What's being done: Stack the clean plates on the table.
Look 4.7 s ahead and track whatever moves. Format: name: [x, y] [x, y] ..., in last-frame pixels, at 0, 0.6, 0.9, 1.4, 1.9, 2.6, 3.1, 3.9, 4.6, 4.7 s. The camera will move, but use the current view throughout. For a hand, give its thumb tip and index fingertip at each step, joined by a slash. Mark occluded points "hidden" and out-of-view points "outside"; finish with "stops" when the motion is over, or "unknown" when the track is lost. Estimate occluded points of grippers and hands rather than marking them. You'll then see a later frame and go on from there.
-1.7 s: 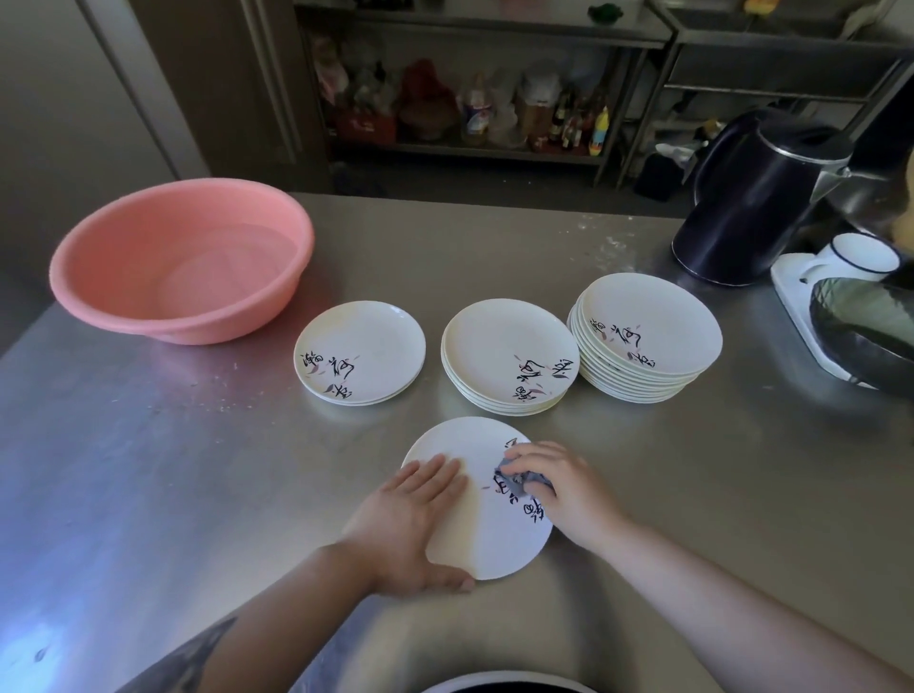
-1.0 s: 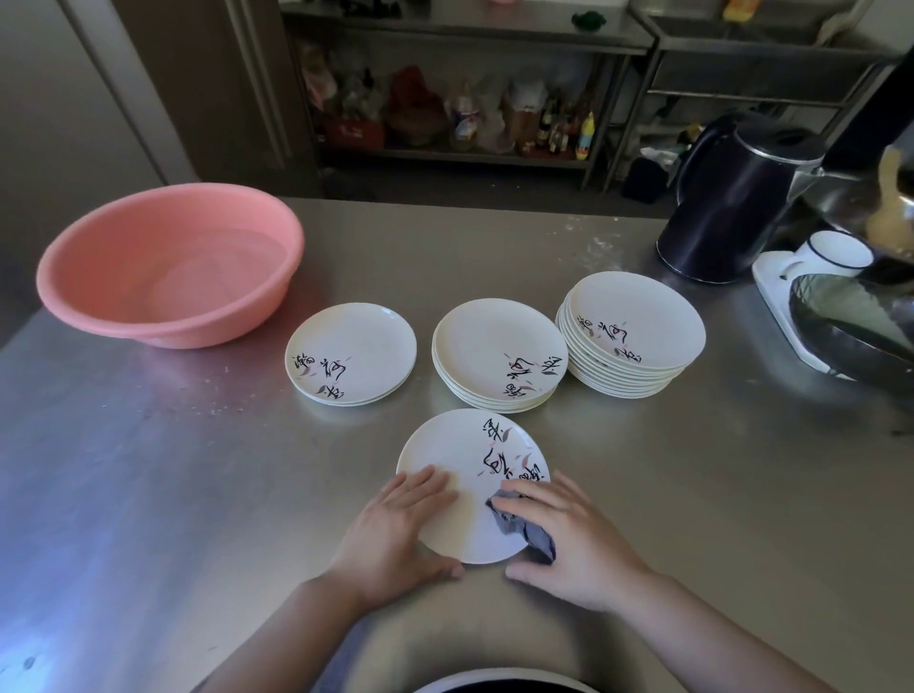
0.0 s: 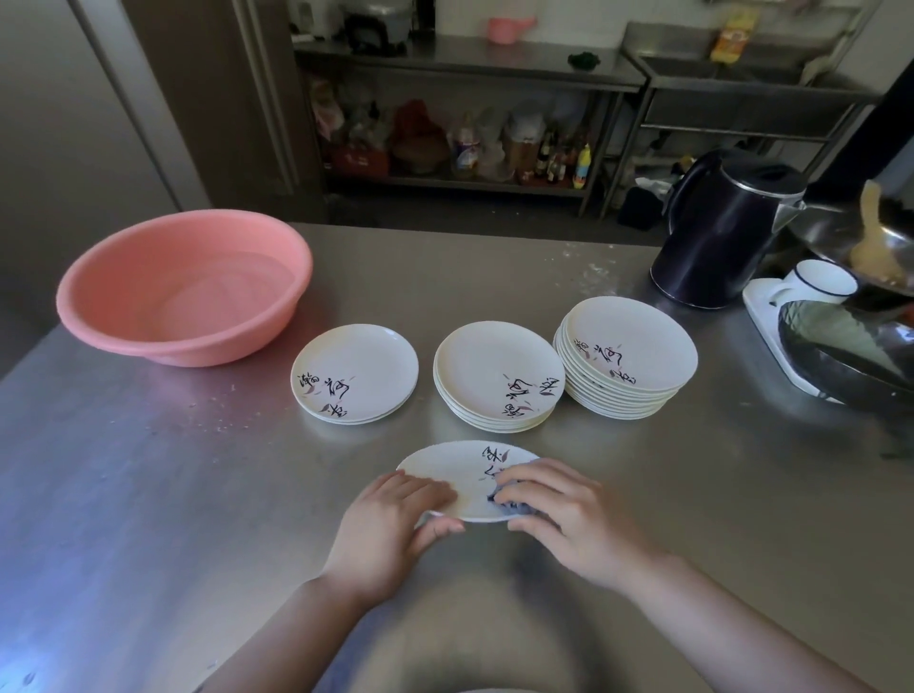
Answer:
white plate with black calligraphy: [471, 480] [497, 353] [502, 327] [568, 277] [653, 292] [739, 262] [724, 206] [738, 211] [721, 229] [686, 199]
gray cleaning cloth: [510, 499] [614, 348] [629, 340] [702, 288] [822, 179] [745, 108] [828, 121] [813, 139] [793, 109] [814, 128]
left hand: [462, 513]/[453, 501] [445, 392]/[395, 294] [460, 382]/[398, 276] [559, 315]/[483, 173] [629, 340]/[573, 187] [716, 293]/[700, 113] [714, 209]/[600, 85] [733, 247]/[630, 108] [685, 257]/[628, 125] [649, 227]/[596, 98]
right hand: [509, 513]/[498, 500] [569, 333]/[554, 326] [601, 296]/[582, 281] [683, 233]/[655, 210] [798, 162]/[817, 99] [711, 126]/[730, 42] [785, 135]/[821, 74] [776, 154]/[788, 96] [761, 122]/[762, 71] [780, 135]/[778, 96]

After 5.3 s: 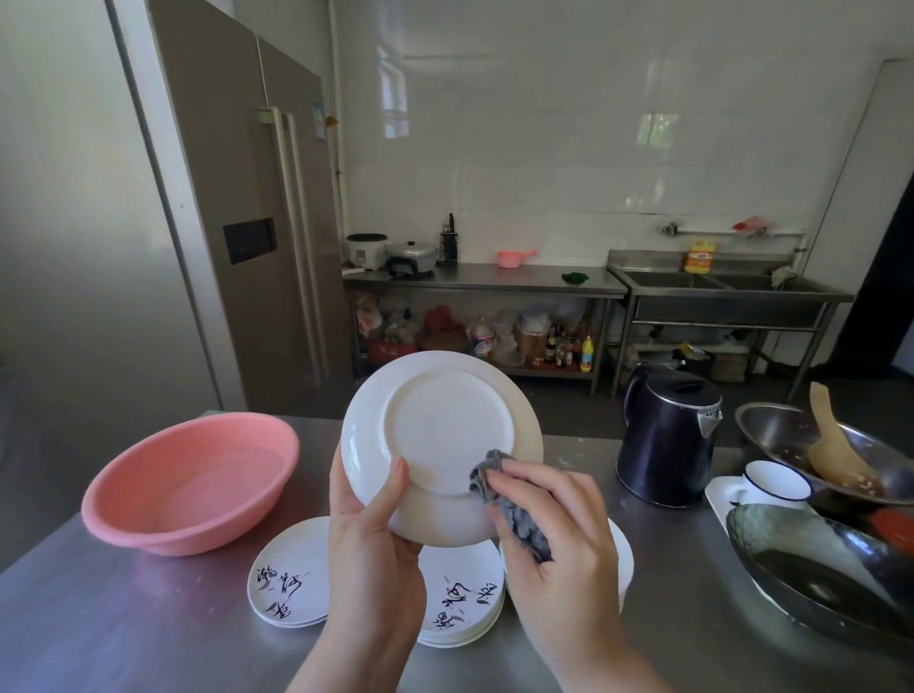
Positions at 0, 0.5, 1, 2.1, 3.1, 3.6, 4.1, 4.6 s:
white plate with black calligraphy: [441, 449] [460, 437] [462, 437] [497, 529] [479, 586] [466, 523] [466, 507] [443, 581]
gray cleaning cloth: [508, 502] [475, 523] [538, 502] [544, 433] [553, 532] [556, 546] [589, 520] [593, 587]
left hand: [411, 463]/[384, 413] [446, 461]/[422, 420] [428, 461]/[410, 412] [472, 539]/[485, 482] [473, 592]/[494, 551] [437, 510]/[444, 512] [441, 558]/[429, 490] [431, 630]/[407, 570]
right hand: [500, 499]/[496, 471] [469, 521]/[461, 490] [524, 495]/[525, 469] [530, 438]/[518, 415] [518, 553]/[514, 541] [528, 530]/[534, 524] [552, 529]/[553, 507] [561, 591]/[563, 569]

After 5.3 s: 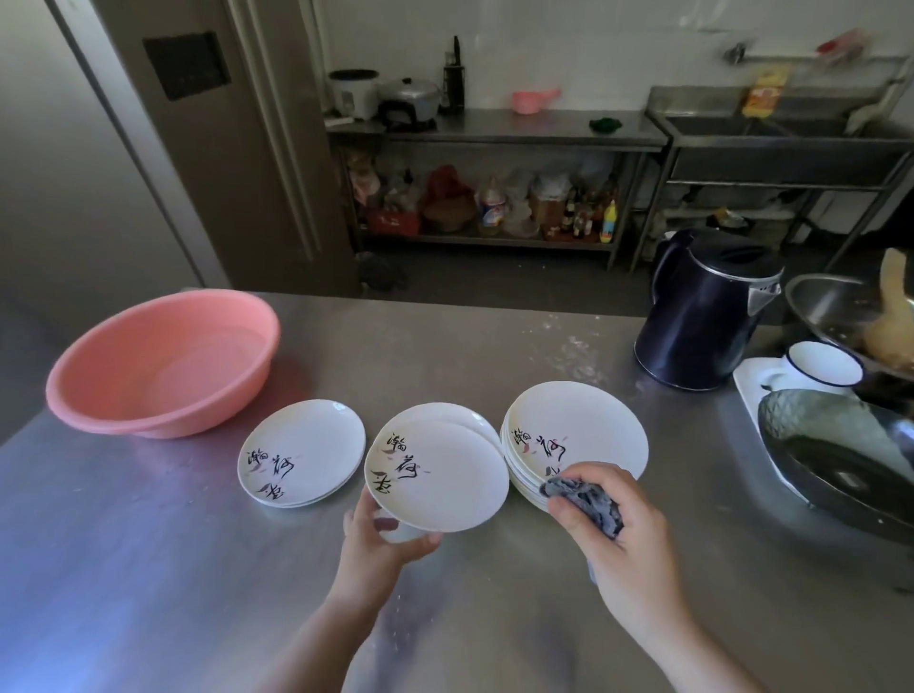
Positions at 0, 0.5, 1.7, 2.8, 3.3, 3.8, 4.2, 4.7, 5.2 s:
white plate with black calligraphy: [301, 450] [301, 450] [301, 450] [296, 449] [293, 452] [267, 501] [326, 646] [379, 673] [375, 676]
gray cleaning cloth: [586, 504] [575, 518] [399, 543] [291, 530] [284, 530] [349, 561] [410, 632] [442, 660] [397, 644]
left hand: [443, 543]/[405, 476] [441, 536]/[392, 472] [269, 552]/[263, 522] [263, 485]/[245, 479] [253, 474]/[246, 462] [218, 529]/[206, 513] [266, 663]/[263, 636] [311, 686]/[303, 655] outside/[348, 585]
right hand: [554, 505]/[555, 482] [543, 521]/[543, 497] [363, 569]/[376, 527] [266, 549]/[274, 510] [251, 547]/[278, 508] [321, 578]/[329, 538] [373, 646]/[394, 612] [408, 671]/[426, 635] [377, 662]/[391, 615]

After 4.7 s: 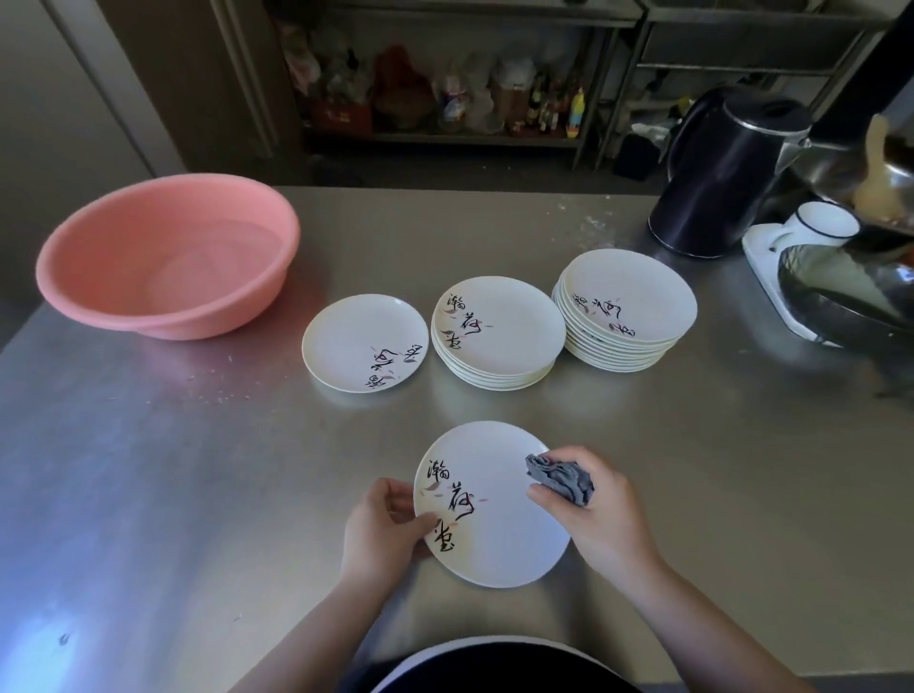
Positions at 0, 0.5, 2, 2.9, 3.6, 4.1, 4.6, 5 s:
white plate with black calligraphy: [494, 503] [494, 504] [504, 499] [513, 495] [507, 483] [496, 494] [494, 490] [492, 481]
gray cleaning cloth: [560, 479] [504, 480] [476, 440] [521, 442] [532, 444] [505, 447] [502, 443] [537, 464]
left hand: [429, 525]/[416, 503] [496, 574]/[444, 442] [479, 574]/[487, 467] [494, 588]/[501, 473] [512, 568]/[486, 447] [485, 567]/[482, 445] [482, 571]/[479, 444] [522, 560]/[474, 472]
right hand: [530, 492]/[541, 463] [489, 496]/[493, 458] [514, 450]/[474, 440] [551, 449]/[516, 441] [567, 451]/[529, 442] [538, 448]/[503, 448] [543, 450]/[500, 444] [564, 486]/[535, 469]

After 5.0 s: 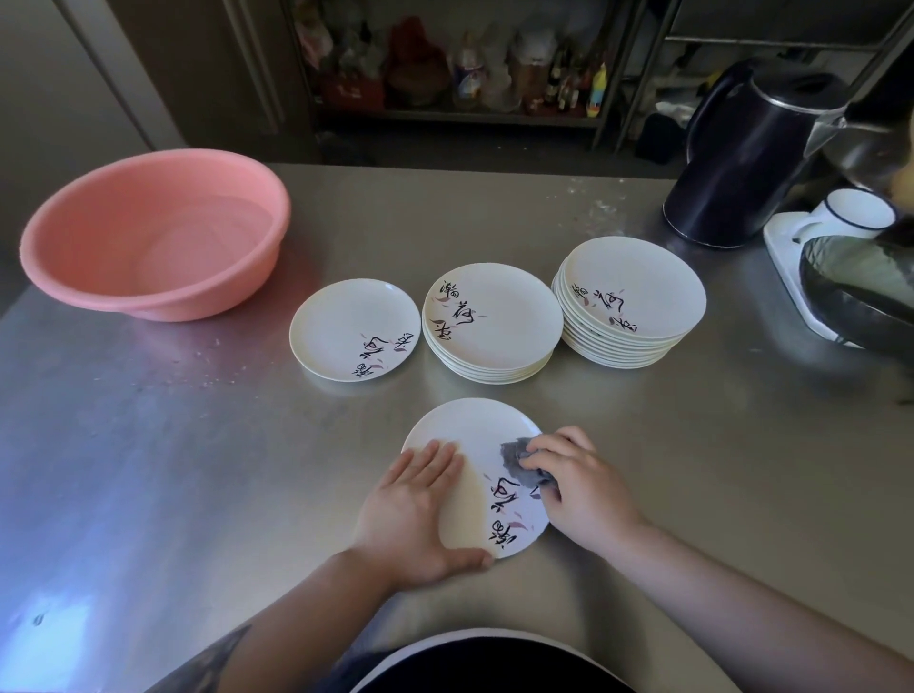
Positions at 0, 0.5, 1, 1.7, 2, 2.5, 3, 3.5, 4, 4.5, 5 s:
white plate with black calligraphy: [476, 479] [478, 477] [475, 470] [478, 467] [479, 474] [482, 477] [478, 466] [482, 441] [488, 307] [470, 314] [442, 362]
gray cleaning cloth: [526, 463] [516, 504] [515, 464] [523, 452] [527, 469] [524, 500] [520, 501] [552, 388] [624, 333] [599, 357] [598, 325]
left hand: [500, 564]/[460, 468] [494, 577]/[459, 448] [496, 567]/[473, 495] [490, 550]/[483, 442] [510, 547]/[482, 448] [469, 586]/[481, 476] [469, 526]/[470, 492] [463, 394]/[438, 416] [440, 386]/[415, 303] [418, 346]/[380, 257] [401, 370]/[378, 277]
right hand: [552, 486]/[523, 467] [514, 517]/[502, 498] [523, 465]/[507, 465] [542, 463]/[518, 460] [540, 484]/[519, 473] [522, 515]/[509, 499] [508, 538]/[508, 508] [512, 403]/[501, 384] [609, 278]/[579, 261] [589, 295]/[564, 276] [621, 279]/[587, 271]

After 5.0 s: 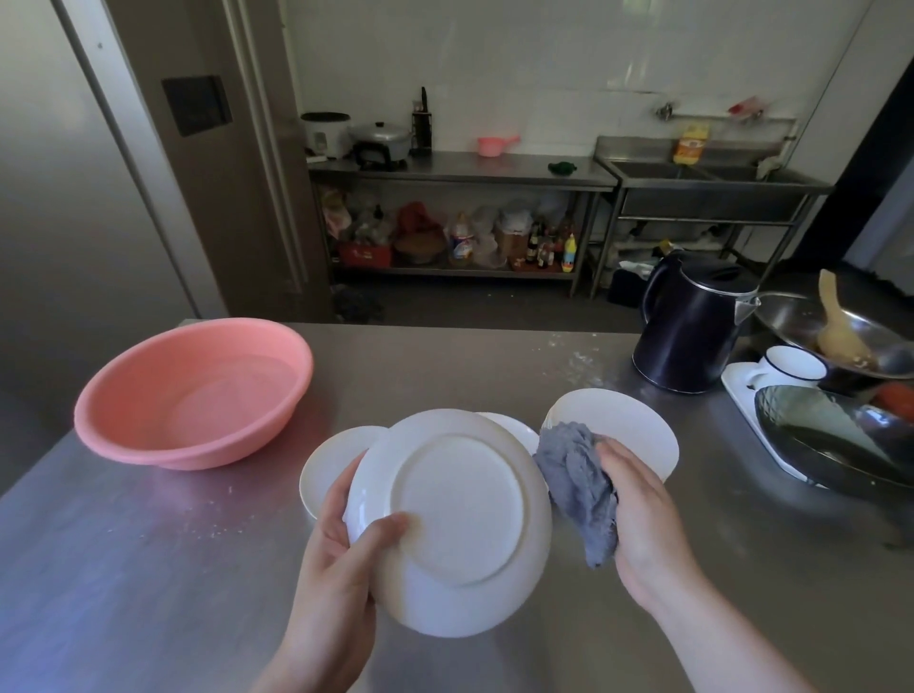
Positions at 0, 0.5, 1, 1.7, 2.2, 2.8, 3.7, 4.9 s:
white plate with black calligraphy: [448, 522] [466, 534] [470, 537] [437, 437] [447, 407] [487, 469] [465, 487] [445, 486]
gray cleaning cloth: [578, 483] [515, 429] [472, 430] [548, 467] [454, 466] [566, 398] [540, 415] [468, 455]
left hand: [414, 531]/[397, 446] [454, 546]/[431, 449] [450, 526]/[440, 436] [409, 431]/[374, 380] [429, 424]/[401, 384] [459, 468]/[443, 393] [421, 446]/[423, 405] [412, 446]/[402, 404]
right hand: [593, 443]/[564, 437] [498, 429]/[488, 418] [457, 445]/[446, 441] [529, 454]/[518, 441] [446, 491]/[423, 482] [546, 385]/[534, 380] [522, 404]/[511, 393] [457, 459]/[449, 414]

